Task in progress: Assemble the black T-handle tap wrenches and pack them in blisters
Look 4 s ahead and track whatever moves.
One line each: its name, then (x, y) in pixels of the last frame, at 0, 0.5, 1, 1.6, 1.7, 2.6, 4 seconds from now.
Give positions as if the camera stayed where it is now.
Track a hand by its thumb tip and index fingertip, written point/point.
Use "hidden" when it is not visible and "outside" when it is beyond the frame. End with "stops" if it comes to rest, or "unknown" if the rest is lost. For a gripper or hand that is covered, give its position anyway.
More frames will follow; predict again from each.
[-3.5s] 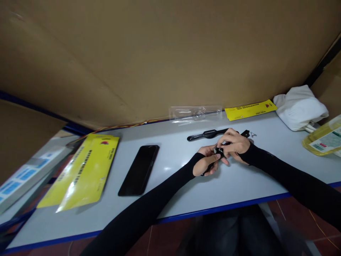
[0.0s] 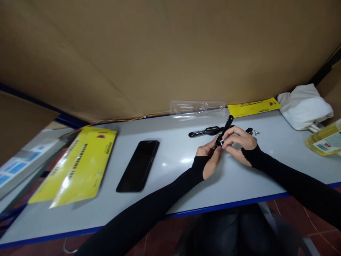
black two-handled tool: (219, 140) (218, 137) (218, 137) (218, 137) (218, 137) (219, 137) (227, 144)
left hand: (224, 144)/(222, 135) (219, 145)/(218, 133) (220, 146)/(218, 133) (218, 146)/(218, 133) (217, 146)/(218, 133) (217, 146)/(220, 131) (214, 149)/(224, 138)
right hand: (223, 144)/(224, 145) (221, 145)/(224, 138) (222, 144)/(222, 146) (220, 145)/(224, 144) (219, 144)/(223, 140) (221, 143)/(222, 143) (222, 131)/(222, 139)

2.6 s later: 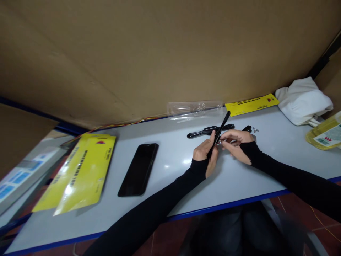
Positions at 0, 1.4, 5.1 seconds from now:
black two-handled tool: (217, 137) (225, 143) hidden
left hand: (215, 146)/(218, 131) (213, 149)/(222, 137) unknown
right hand: (220, 142)/(220, 143) (220, 130)/(220, 138) (250, 99)/(235, 112)

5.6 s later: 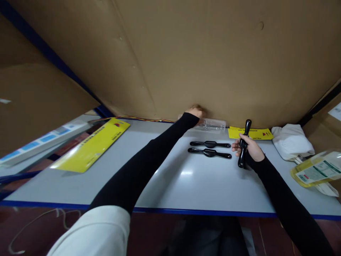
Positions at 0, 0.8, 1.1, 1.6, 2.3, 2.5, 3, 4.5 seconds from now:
black two-handled tool: (232, 157) (224, 155) (219, 147) (216, 147) (218, 150) stops

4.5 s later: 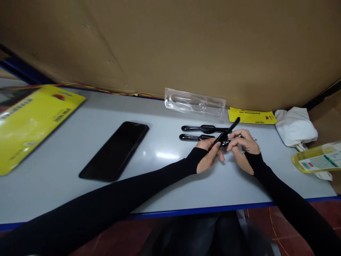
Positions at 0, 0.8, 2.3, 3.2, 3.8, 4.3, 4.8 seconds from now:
black two-handled tool: (223, 138) (222, 137) (222, 137) (225, 141) (223, 139) (222, 133) (241, 129)
left hand: (224, 141)/(223, 148) (224, 140)/(223, 148) (224, 141)/(223, 149) (227, 145)/(225, 153) (226, 143)/(223, 150) (220, 143)/(224, 137) (235, 129)/(229, 120)
right hand: (229, 144)/(226, 148) (231, 144)/(228, 147) (229, 146)/(224, 149) (234, 143)/(227, 153) (226, 146)/(223, 143) (238, 133)/(232, 135) (247, 126)/(247, 138)

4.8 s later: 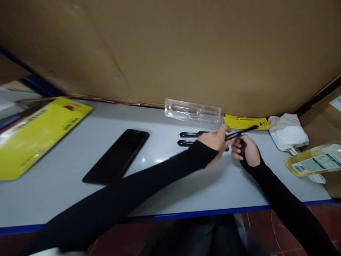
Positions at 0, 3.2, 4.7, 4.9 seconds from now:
black two-handled tool: (234, 134) hidden (200, 128) (200, 128)
black two-handled tool: hidden (201, 150) (235, 139) (221, 144)
yellow backing card: (40, 137) (251, 124) (248, 122) (248, 122)
clear plastic blister: hidden (204, 156) (193, 115) (193, 115)
left hand: (228, 134)/(223, 126) (213, 145)/(209, 133) (217, 136)/(215, 134) (225, 148)/(225, 145)
right hand: (240, 131)/(241, 142) (253, 115)/(250, 122) (233, 132)/(229, 133) (220, 139)/(215, 140)

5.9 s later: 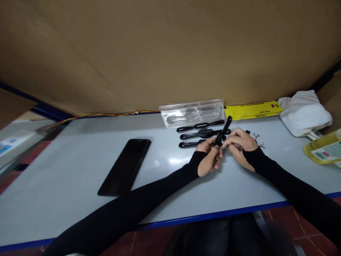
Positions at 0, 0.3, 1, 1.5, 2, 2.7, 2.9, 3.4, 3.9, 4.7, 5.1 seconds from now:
left hand: (225, 145)/(223, 141) (225, 146)/(226, 143) (225, 147)/(224, 149) stops
right hand: (227, 144)/(221, 145) (229, 146)/(226, 152) (229, 145)/(224, 146) (229, 146)/(224, 145) (229, 146)/(226, 149) (227, 148)/(223, 144) (229, 148)/(224, 150) (228, 146)/(223, 146) (225, 148)/(221, 144) (229, 146)/(223, 151) (232, 147)/(229, 158)

